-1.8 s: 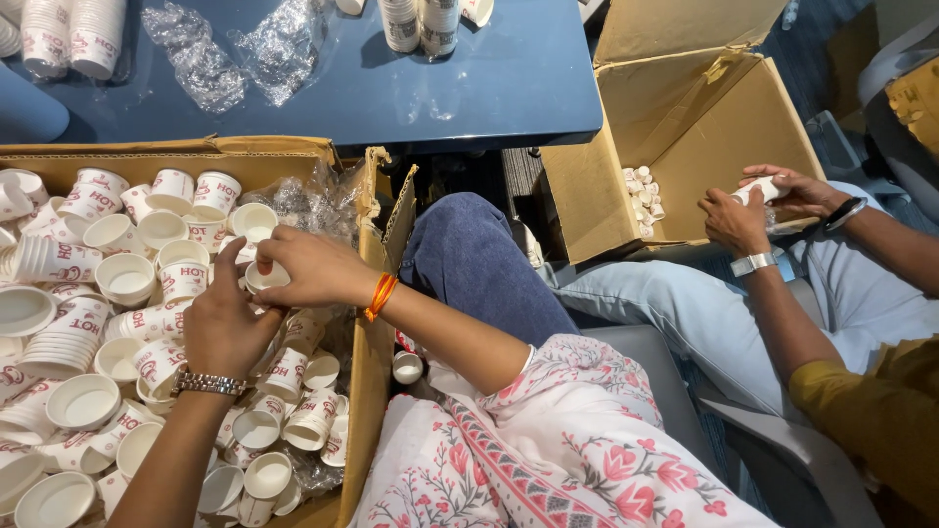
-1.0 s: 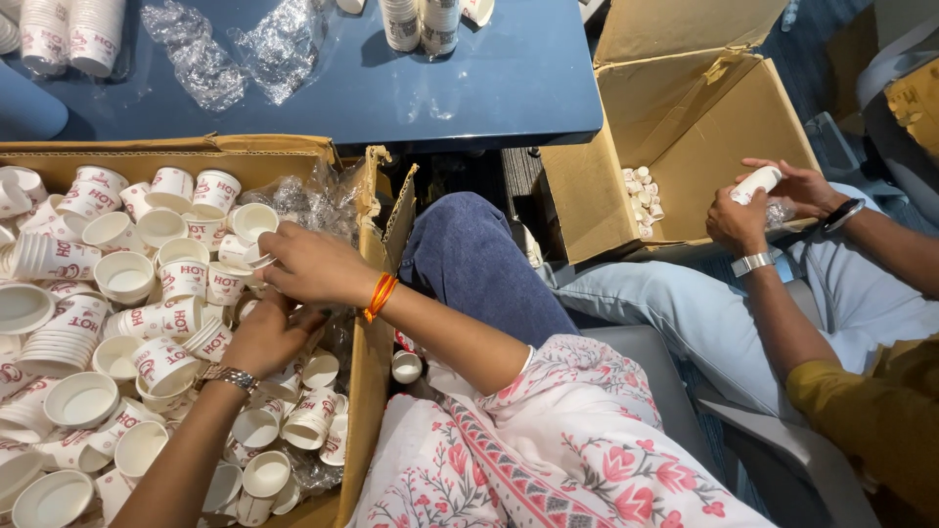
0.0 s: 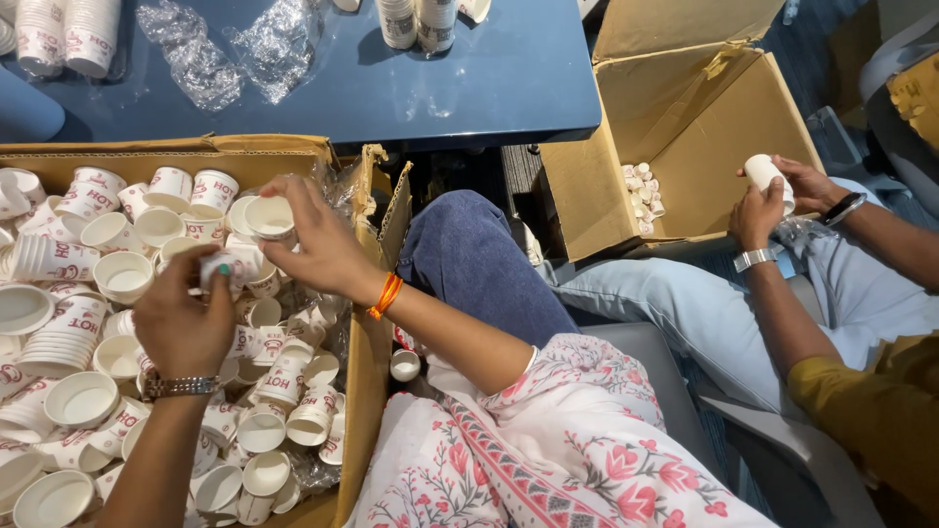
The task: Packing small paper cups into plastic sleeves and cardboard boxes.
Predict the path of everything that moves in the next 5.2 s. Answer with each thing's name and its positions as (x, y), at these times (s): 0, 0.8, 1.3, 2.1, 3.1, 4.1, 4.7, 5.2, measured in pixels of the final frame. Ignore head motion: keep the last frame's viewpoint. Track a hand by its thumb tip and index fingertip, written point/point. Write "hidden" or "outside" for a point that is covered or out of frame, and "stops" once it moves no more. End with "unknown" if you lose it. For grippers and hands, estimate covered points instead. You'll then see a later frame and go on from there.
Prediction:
stack of small white paper cups: (271, 220) (254, 253) (261, 261) (267, 260) (252, 265) (263, 249) (271, 272) (272, 271)
left hand: (227, 273)/(220, 257) (224, 269)/(201, 251) (259, 303)/(249, 286) (273, 303)/(269, 304) (222, 254)/(214, 246) (241, 304)/(206, 242) (280, 302)/(246, 261) (290, 324)/(266, 288)
right hand: (262, 247)/(263, 196) (275, 282)/(236, 239) (274, 284)/(255, 247) (272, 285)/(256, 244) (272, 290)/(219, 203) (273, 275)/(246, 216) (284, 292)/(244, 249) (275, 287)/(249, 253)

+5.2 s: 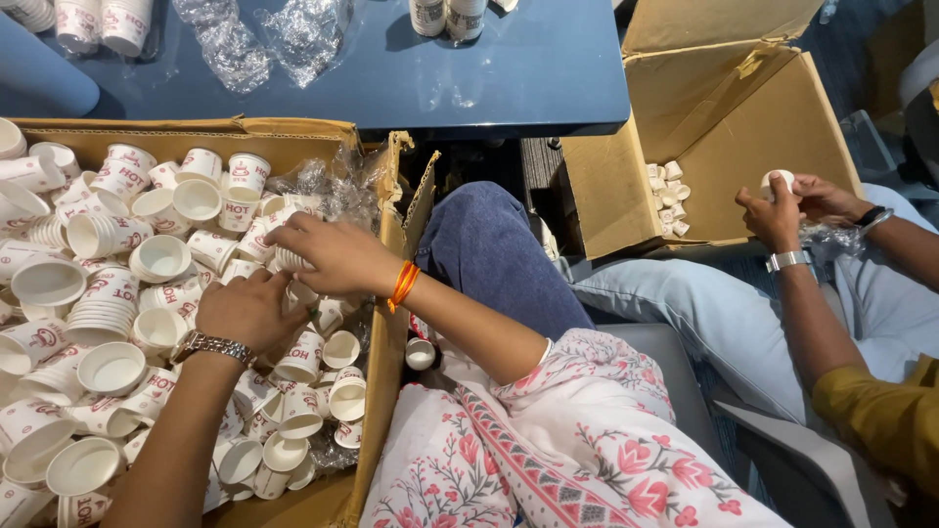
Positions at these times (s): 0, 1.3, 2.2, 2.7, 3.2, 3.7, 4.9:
stack of small white paper cups: (291, 258) (289, 250) (279, 260) (289, 229) (296, 244) (295, 274) (298, 260)
nested white paper cups with red print: hidden hidden hidden (269, 325) (215, 258) (234, 282) (224, 265)
left hand: (307, 311)/(284, 275) (356, 349)/(362, 295) (367, 417)/(385, 371) (282, 337)/(272, 307) (206, 265)/(222, 239) (225, 280)/(228, 270) (209, 280)/(225, 267)
right hand: (293, 274)/(269, 240) (286, 269)/(265, 230) (284, 280)/(254, 239) (283, 259)/(261, 215) (298, 268)/(240, 211) (300, 292)/(234, 246) (286, 285)/(242, 231)

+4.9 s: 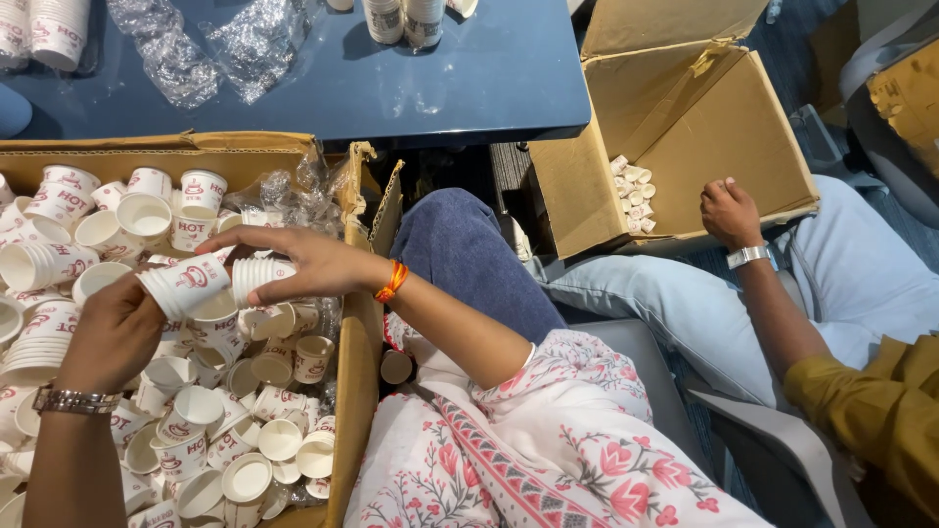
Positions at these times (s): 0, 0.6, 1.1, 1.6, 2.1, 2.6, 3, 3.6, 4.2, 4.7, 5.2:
stack of small white paper cups: (263, 280) (250, 308) (252, 292) (259, 305) (254, 293) (243, 264) (247, 270) stops
small white paper cup: hidden hidden hidden hidden hidden hidden hidden hidden hidden (222, 299) (195, 273)
left hand: (169, 303)/(186, 288) (228, 320)/(240, 315) (195, 268)/(185, 255) (234, 276)/(190, 224) (218, 281)/(209, 230) (237, 295)/(218, 265) (290, 343)/(274, 324) (312, 332)/(327, 313) (311, 337)/(302, 321) (249, 314)/(213, 286) (199, 302)/(179, 253)
right hand: (250, 307)/(202, 252) (258, 330)/(196, 281) (244, 315)/(206, 263) (258, 332)/(214, 286) (262, 324)/(235, 263) (235, 298)/(213, 240) (245, 300)/(218, 241) (250, 303)/(214, 246) (249, 308)/(215, 248) (241, 299)/(215, 238) (250, 302)/(205, 234)

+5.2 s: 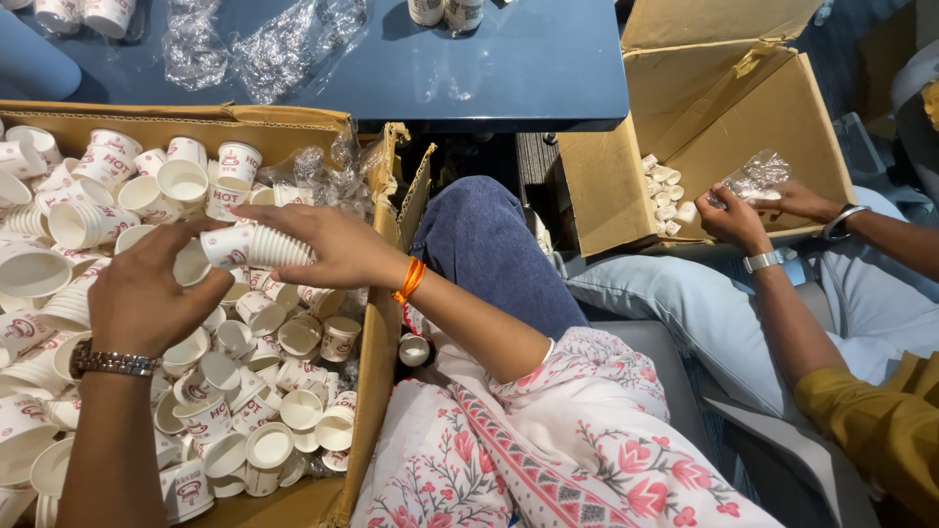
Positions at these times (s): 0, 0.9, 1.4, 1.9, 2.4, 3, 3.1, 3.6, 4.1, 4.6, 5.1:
stack of small white paper cups: (276, 246) (277, 242) (277, 247) (281, 299) (276, 260) (286, 251) (287, 245) (276, 234) (273, 238) (420, 97) (542, 41)
small white paper cup: (188, 263) (206, 227) hidden hidden hidden hidden hidden hidden hidden hidden hidden
small white paper cup: hidden (202, 303) (233, 311) (211, 266) hidden hidden hidden hidden hidden hidden hidden
left hand: (228, 274)/(211, 225) (210, 234)/(203, 199) (248, 246)/(252, 242) (180, 214)/(182, 214) (271, 254)/(245, 199) (237, 241)/(204, 192) (232, 236)/(208, 196) (311, 339)/(310, 287) (324, 346)/(319, 306) (317, 338)/(313, 298) (261, 285)/(224, 255)
right hand: (277, 277)/(238, 207) (270, 274)/(244, 206) (275, 280)/(233, 200) (294, 328)/(225, 247) (278, 293)/(250, 211) (278, 304)/(238, 239) (279, 296)/(245, 240) (276, 280)/(258, 207) (273, 281)/(258, 210) (384, 134)/(401, 96) (509, 116)/(562, 71)

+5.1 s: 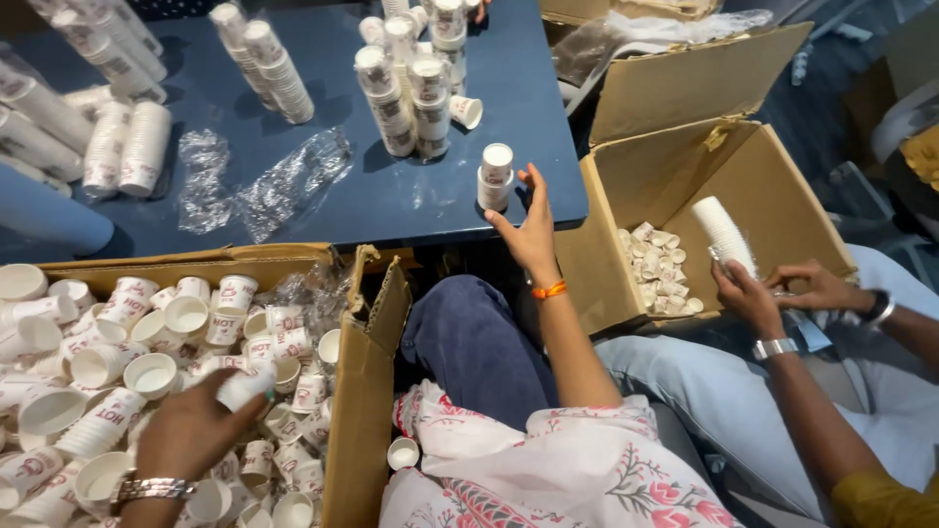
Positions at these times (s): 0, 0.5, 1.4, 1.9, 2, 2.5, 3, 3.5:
small white paper cup: (246, 389) (557, 232) (468, 223) (503, 150) (501, 145) (477, 144) stops
left hand: (272, 399)/(239, 373) (527, 264)/(528, 201) (436, 197)/(460, 191) (455, 213)/(461, 202) (419, 211)/(424, 199) (330, 331)/(310, 293) (308, 317)/(260, 279) (375, 283)/(362, 264)
right hand: (488, 217)/(530, 174) (555, 215)/(569, 181) (466, 240)/(481, 211) (477, 176)/(507, 135) (475, 187)/(514, 135) (460, 213)/(493, 153) (492, 254)/(509, 219) (398, 360)/(393, 308)

